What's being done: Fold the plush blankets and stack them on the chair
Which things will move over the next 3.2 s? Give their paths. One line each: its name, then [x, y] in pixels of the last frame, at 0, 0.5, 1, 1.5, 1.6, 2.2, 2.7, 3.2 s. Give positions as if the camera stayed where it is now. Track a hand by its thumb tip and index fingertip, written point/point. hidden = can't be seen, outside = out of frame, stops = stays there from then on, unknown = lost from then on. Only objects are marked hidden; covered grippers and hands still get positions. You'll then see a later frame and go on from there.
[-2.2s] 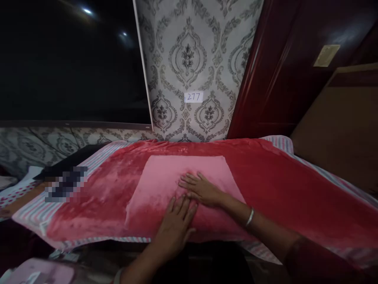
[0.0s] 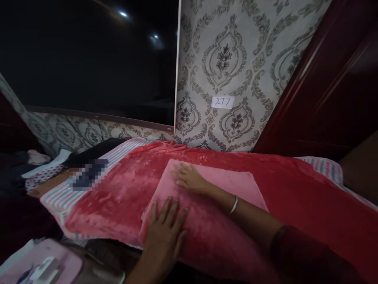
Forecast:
left hand: [181, 228]/[188, 211] [175, 231]/[184, 212] [176, 225]/[183, 207] [250, 266]/[263, 244] [248, 270]/[262, 247] [250, 262]/[261, 246] [251, 269]/[264, 246] [197, 202]/[198, 184]
right hand: [174, 184]/[169, 173] [168, 170]/[166, 166] [180, 178]/[176, 166] [226, 189]/[219, 176] [226, 181]/[221, 170] [224, 173]/[220, 163] [216, 176]/[212, 167] [228, 209]/[228, 190]

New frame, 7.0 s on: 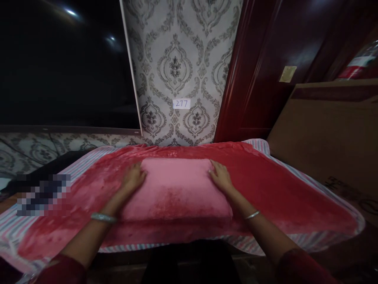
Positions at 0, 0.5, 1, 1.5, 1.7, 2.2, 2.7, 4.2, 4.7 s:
left hand: [148, 171]/[148, 167] [183, 222]/[194, 205] [183, 223]/[194, 205] [175, 222]/[184, 204] [176, 222]/[185, 205] [168, 218]/[174, 201] [152, 216]/[155, 199] [223, 228]/[224, 208] [185, 204]/[187, 186]
right hand: [206, 170]/[207, 161] [184, 180]/[178, 170] [187, 170]/[185, 161] [161, 186]/[154, 176] [163, 171]/[161, 163] [161, 169]/[159, 161] [144, 175]/[141, 168] [193, 166]/[191, 160] [203, 174]/[203, 165]

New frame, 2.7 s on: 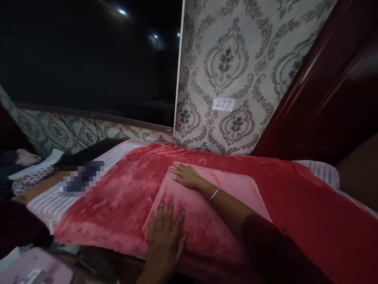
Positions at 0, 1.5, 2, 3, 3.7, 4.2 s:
folded pink plush blanket: [207, 207] [207, 207] [207, 207] [212, 205] [221, 219] [217, 220]
left hand: [179, 231]/[185, 212] outside/[280, 256] [228, 238]/[231, 212] [168, 193]/[158, 182] [171, 199]/[166, 174] [166, 192]/[160, 180]
right hand: [172, 178]/[169, 169] [229, 180]/[226, 170] [246, 196]/[244, 182] [266, 223]/[270, 204] [274, 223]/[276, 201] unknown

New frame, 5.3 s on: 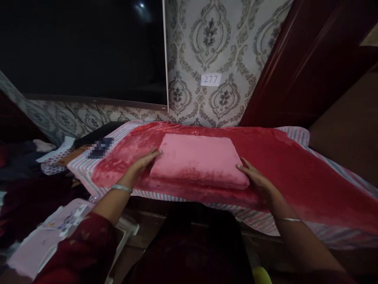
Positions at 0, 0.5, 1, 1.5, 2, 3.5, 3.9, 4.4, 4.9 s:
left hand: [163, 151]/[161, 149] [161, 160]/[157, 151] [197, 169]/[195, 155] [191, 170]/[189, 158] [177, 168]/[173, 157] [200, 189]/[200, 173] [200, 189]/[200, 173] [180, 184]/[182, 170] [181, 186]/[180, 173]
right hand: [236, 163]/[237, 157] [236, 170]/[238, 160] [204, 169]/[205, 157] [213, 172]/[213, 162] [228, 176]/[226, 166] [187, 154]/[182, 146] [187, 145]/[187, 137] [171, 161]/[164, 155] [163, 145]/[162, 140]

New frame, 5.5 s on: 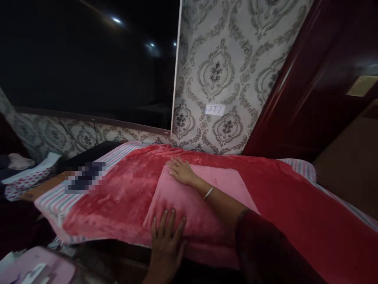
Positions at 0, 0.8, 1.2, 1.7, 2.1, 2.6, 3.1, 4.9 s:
folded pink plush blanket: [199, 203] [199, 203] [199, 203] [199, 203] [199, 203] [199, 203] [199, 203] [202, 194]
left hand: [183, 236]/[186, 218] [242, 200]/[246, 189] [236, 182]/[237, 173] [236, 179]/[235, 171] [229, 184]/[229, 175] [214, 184]/[218, 176] [206, 171]/[206, 166] [171, 195]/[157, 180]
right hand: [169, 174]/[167, 165] [235, 228]/[229, 210] [235, 230]/[230, 211] [236, 228]/[233, 211] [240, 228]/[233, 212] [209, 225]/[201, 206] [211, 224]/[201, 205] unknown

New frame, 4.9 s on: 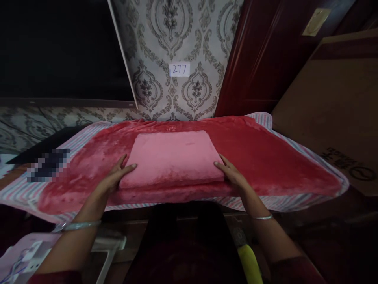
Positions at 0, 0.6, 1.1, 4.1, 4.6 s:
folded pink plush blanket: [172, 158] [182, 168] [184, 169] hidden hidden
left hand: [139, 164]/[125, 155] [152, 183]/[140, 170] [160, 191]/[155, 179] unknown

